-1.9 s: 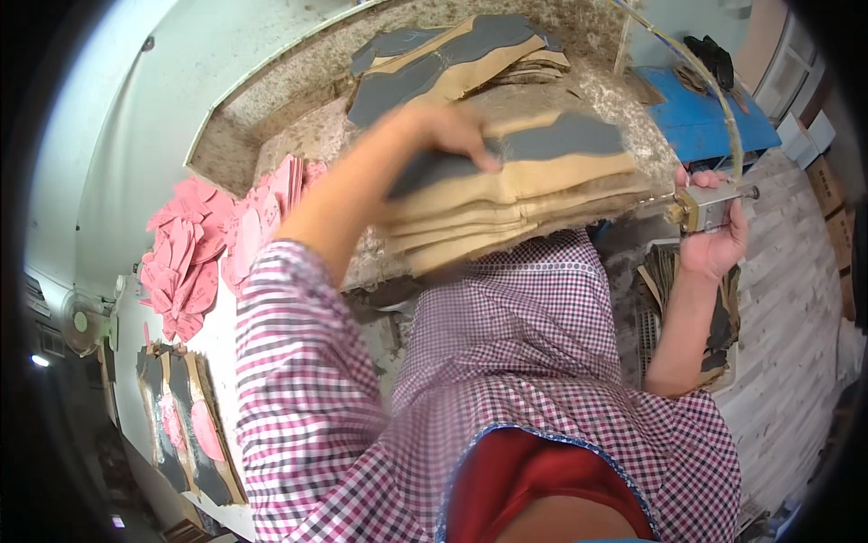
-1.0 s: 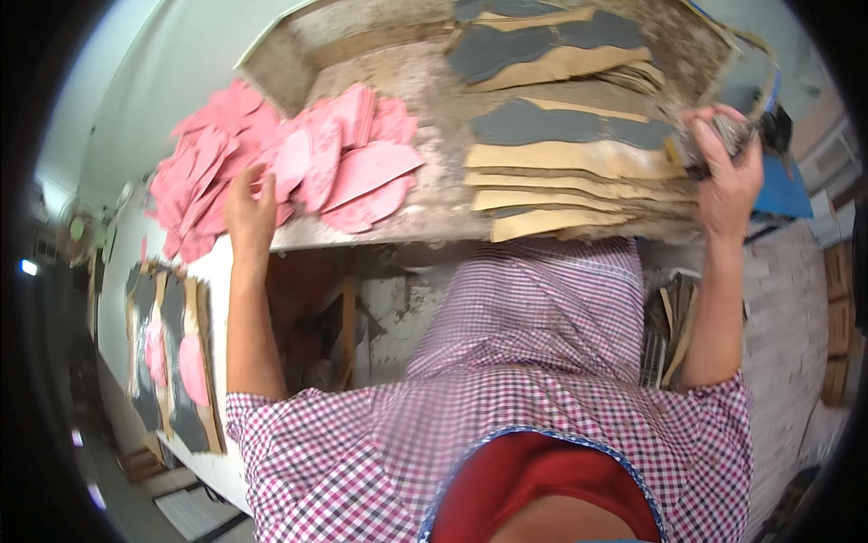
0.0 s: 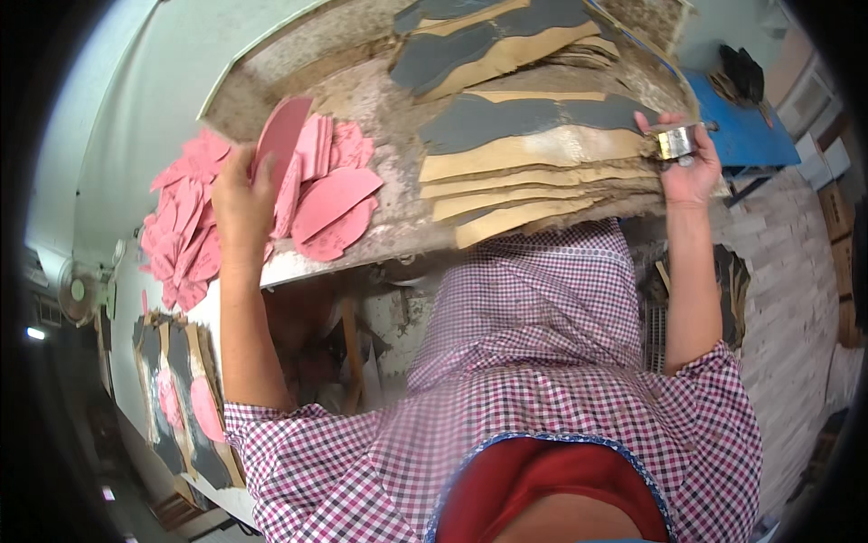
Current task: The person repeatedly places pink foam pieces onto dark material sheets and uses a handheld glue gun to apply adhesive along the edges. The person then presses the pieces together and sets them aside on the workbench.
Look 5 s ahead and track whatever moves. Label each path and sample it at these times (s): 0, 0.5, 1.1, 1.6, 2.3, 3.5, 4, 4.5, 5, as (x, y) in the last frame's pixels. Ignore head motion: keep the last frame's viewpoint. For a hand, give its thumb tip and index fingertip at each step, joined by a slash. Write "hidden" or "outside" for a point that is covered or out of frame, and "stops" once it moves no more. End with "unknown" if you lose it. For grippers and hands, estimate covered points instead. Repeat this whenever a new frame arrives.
metal glue spray gun: (675, 141) (680, 154) (681, 154) (694, 145) (579, 100) (630, 93) (578, 100) (622, 132) (683, 145)
dark grey and tan sheet: (542, 132) (542, 132) (542, 132) (542, 132) (535, 133) (531, 187) (531, 182) (531, 182) (538, 173)
pink half-round foam piece: (281, 138) (581, 142) (584, 149) (607, 148) (607, 148) (582, 195) (568, 196) (575, 194) (580, 191)
pink half-round foam piece: hidden hidden hidden (594, 136) (410, 158) (428, 258) (434, 263) (435, 263) (432, 254)
left hand: (269, 156)/(264, 154) (575, 131)/(566, 125) (561, 134)/(550, 119) (584, 146)/(571, 133) (442, 114)/(431, 137) (467, 213)/(457, 180) (462, 212)/(453, 171) (469, 214)/(458, 177) (464, 204)/(460, 169)
right hand: (699, 129)/(686, 122) (709, 143)/(691, 133) (703, 144)/(690, 134) (718, 132)/(707, 118) (570, 87)/(580, 60) (613, 85)/(625, 65) (567, 91)/(581, 56) (612, 122)/(632, 96) (696, 132)/(701, 108)

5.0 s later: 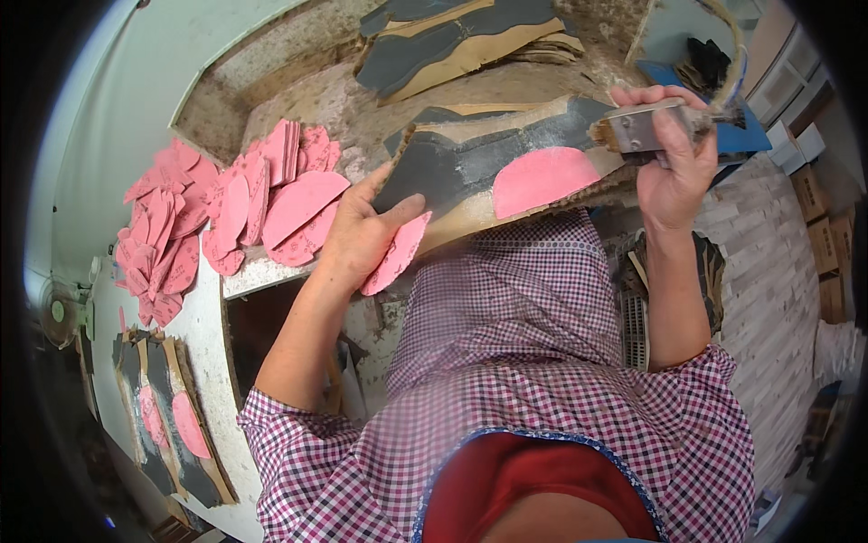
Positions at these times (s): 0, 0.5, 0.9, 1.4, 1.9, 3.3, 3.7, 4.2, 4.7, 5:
metal glue spray gun: (648, 128) (718, 150) (607, 153) (692, 148) (645, 88) (649, 166) (667, 151) (653, 142) (673, 150) (692, 170)
dark grey and tan sheet: (502, 166) (573, 93) (577, 148) (594, 151) (589, 153) (137, 409) (149, 409) stops
pink half-round foam piece: (545, 181) hidden hidden hidden hidden (146, 411) (154, 421) stops
pink half-round foam piece: (397, 252) (446, 170) (433, 225) (438, 236) (446, 240) (164, 454) (439, 338) (481, 346) (481, 218) (563, 149)
left hand: (426, 200)/(422, 165) (438, 104)/(500, 80) (420, 181)/(460, 161) (422, 194)/(458, 171) (435, 206)/(460, 177) (140, 448)/(122, 461) (431, 297)/(463, 312) (475, 341)/(477, 341) (449, 221)/(439, 211) (556, 135)/(548, 129)
right hand: (661, 113)/(666, 90) (755, 151)/(746, 114) (611, 145)/(627, 111) (681, 132)/(695, 119) (626, 77)/(644, 63) (669, 147)/(650, 134) (696, 137)/(686, 114) (638, 129)/(652, 105) (698, 132)/(696, 115) (720, 154)/(711, 135)

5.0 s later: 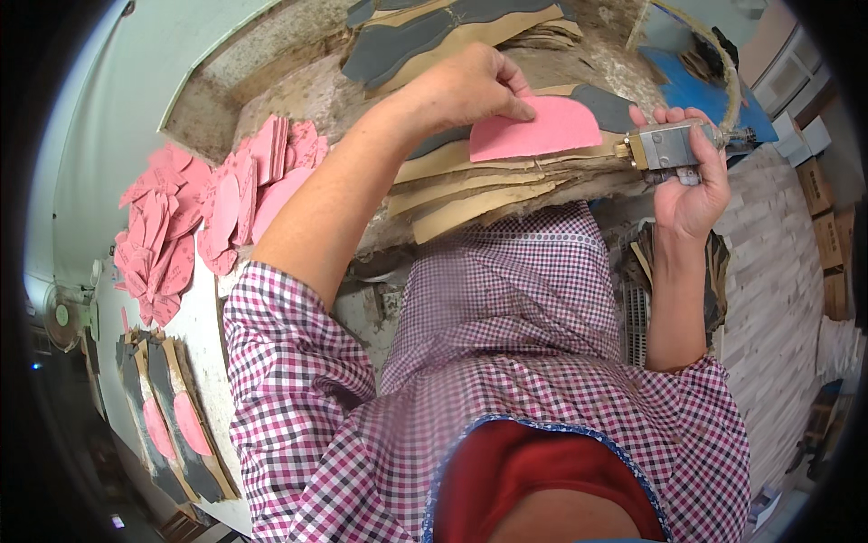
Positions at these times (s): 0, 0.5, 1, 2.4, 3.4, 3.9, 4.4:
metal glue spray gun: (670, 147) (656, 149) (618, 126) (521, 54) (581, 109) (715, 136) (604, 148)
dark grey and tan sheet: (515, 133) (515, 133) (495, 136) (485, 139) (488, 144) (529, 43) (487, 147)
pink half-round foam piece: (537, 129) (531, 144) (528, 150) (513, 158) (528, 159) (557, 65) hidden
left hand: (530, 116)/(522, 110) (519, 136)/(499, 113) (404, 129)/(380, 120) (414, 147)/(403, 110) (413, 150)/(410, 112) (409, 84)/(454, 40) (400, 205)/(432, 187)
right hand: (699, 131)/(690, 112) (683, 134)/(676, 118) (614, 109)/(629, 90) (513, 39)/(532, 15) (568, 95)/(597, 68) (760, 139)/(756, 96) (609, 128)/(621, 102)

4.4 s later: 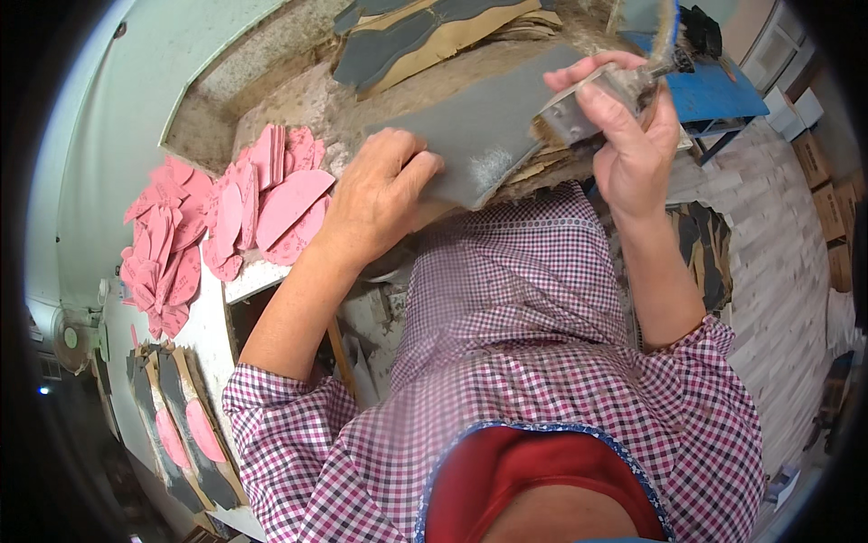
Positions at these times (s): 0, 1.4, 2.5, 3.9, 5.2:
metal glue spray gun: (590, 107) (611, 98) (641, 105) (641, 104) (618, 95)
dark grey and tan sheet: (481, 129) (462, 81) (195, 416) stops
dark grey and tan sheet: (542, 163) (542, 163) (542, 163) (542, 163) (493, 124)
pink half-round foam piece: hidden (476, 87) (201, 423) stops
left hand: (401, 191)/(429, 168) (384, 147)/(380, 128) (222, 215)/(224, 221) (523, 113)/(509, 106) (431, 126)/(400, 112)
right hand: (591, 87)/(599, 62) (644, 81)/(624, 68) (658, 86)/(643, 80) (663, 88)/(657, 85) (614, 80)/(625, 61)

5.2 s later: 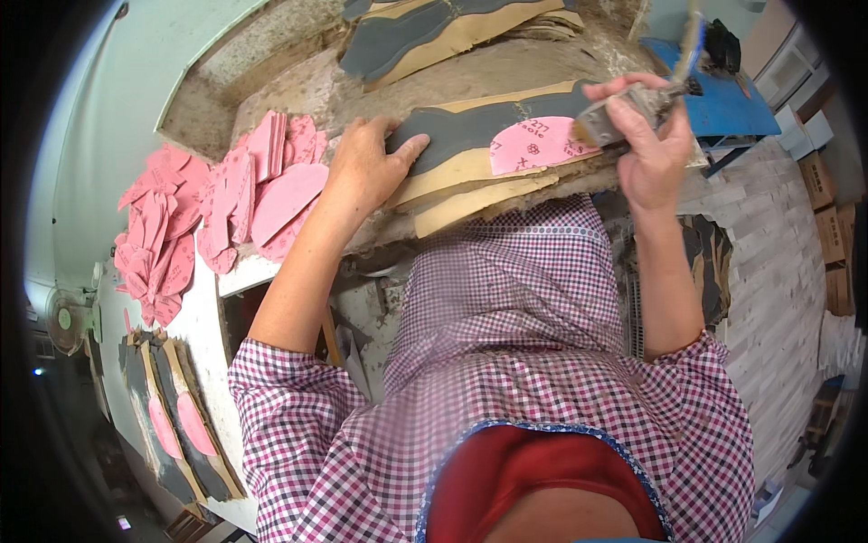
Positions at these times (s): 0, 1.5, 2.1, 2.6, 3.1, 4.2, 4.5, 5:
metal glue spray gun: (621, 117) (520, 45) (633, 52) (595, 88) (701, 108) (652, 97) (555, 77) (658, 93)
dark grey and tan sheet: (488, 140) (489, 143) (496, 142) (490, 142) (533, 31) (522, 136) (492, 153) (520, 131)
printed pink half-round foam piece: (540, 144) (523, 151) (545, 148) (540, 147) (578, 55) hidden hidden hidden
left hand: (425, 138)/(395, 121) (419, 157)/(409, 126) (421, 161)/(408, 128) (418, 158)/(408, 127) (427, 59)/(434, 13) (445, 210)/(454, 189) (445, 213)/(456, 196) (442, 196)/(455, 166)
right hand: (618, 101)/(631, 80) (503, 34)/(519, 13) (604, 42)/(626, 30) (583, 75)/(600, 54) (740, 101)/(731, 68) (642, 78)/(651, 65) (547, 60)/(549, 37) (677, 72)/(673, 61)

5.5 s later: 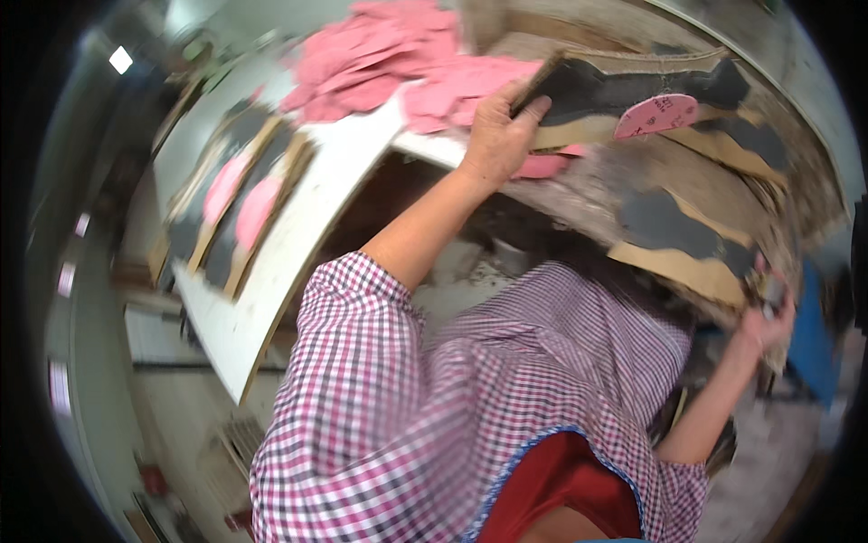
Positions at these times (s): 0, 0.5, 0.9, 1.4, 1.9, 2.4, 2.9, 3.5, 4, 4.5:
metal glue spray gun: (769, 289) (765, 299) (772, 302) (783, 296) (776, 300) (774, 302) (773, 299) (801, 312) (760, 283) (802, 290)
dark grey and tan sheet: (631, 98) (217, 206) (246, 205) stops
dark grey and tan sheet: (689, 247) (689, 247) (689, 247) (689, 247) (689, 247) (689, 247) (689, 247) (689, 247) (666, 243) (684, 251)
printed pink half-round foam piece: (656, 115) (228, 209) (247, 223) stops
pink half-round foam piece: hidden hidden hidden (435, 77) (694, 163) (736, 285) (744, 289) (734, 284) (705, 271) (731, 283)
pink half-round foam piece: hidden hidden hidden hidden hidden hidden hidden (722, 207) (632, 222) (639, 221)
left hand: (540, 103)/(542, 82) (182, 271)/(164, 268) (435, 96)/(423, 95) (427, 74)/(422, 77) (667, 147)/(668, 124) (730, 267)/(726, 257) (725, 273)/(723, 259) (720, 187)/(719, 192) (669, 217)/(651, 209) (681, 218)/(675, 205)
right hand: (786, 289)/(779, 273) (787, 294)/(780, 278) (788, 294)/(781, 278) (792, 294)/(803, 281) (790, 297)/(794, 284) (791, 304)/(788, 296) (790, 301)/(787, 294) (808, 304)/(814, 298) (760, 276)/(777, 263) (810, 279)/(816, 273)

